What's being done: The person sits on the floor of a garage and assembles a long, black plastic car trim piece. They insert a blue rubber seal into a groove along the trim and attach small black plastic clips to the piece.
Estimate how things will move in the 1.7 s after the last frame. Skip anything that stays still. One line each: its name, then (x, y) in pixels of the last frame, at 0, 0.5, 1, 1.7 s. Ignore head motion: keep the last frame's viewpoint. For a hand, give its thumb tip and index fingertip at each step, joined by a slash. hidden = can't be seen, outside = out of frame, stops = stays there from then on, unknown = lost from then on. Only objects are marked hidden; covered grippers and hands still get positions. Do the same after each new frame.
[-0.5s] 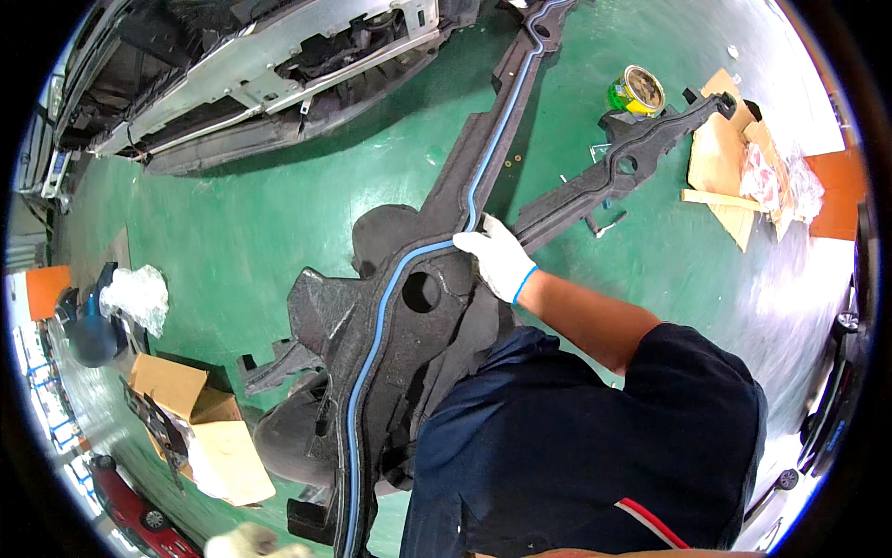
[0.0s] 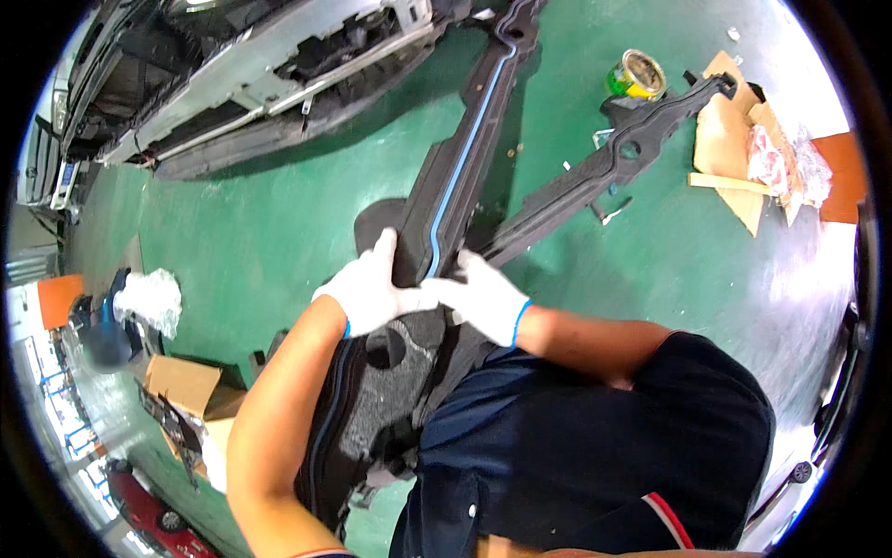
left hand: (431, 298)/(381, 234) (428, 292)/(386, 246) (434, 290)/(388, 246) (415, 300)/(369, 257)
right hand: (432, 280)/(436, 259) (435, 287)/(447, 243) (440, 275)/(442, 236) (443, 180)/(455, 173)

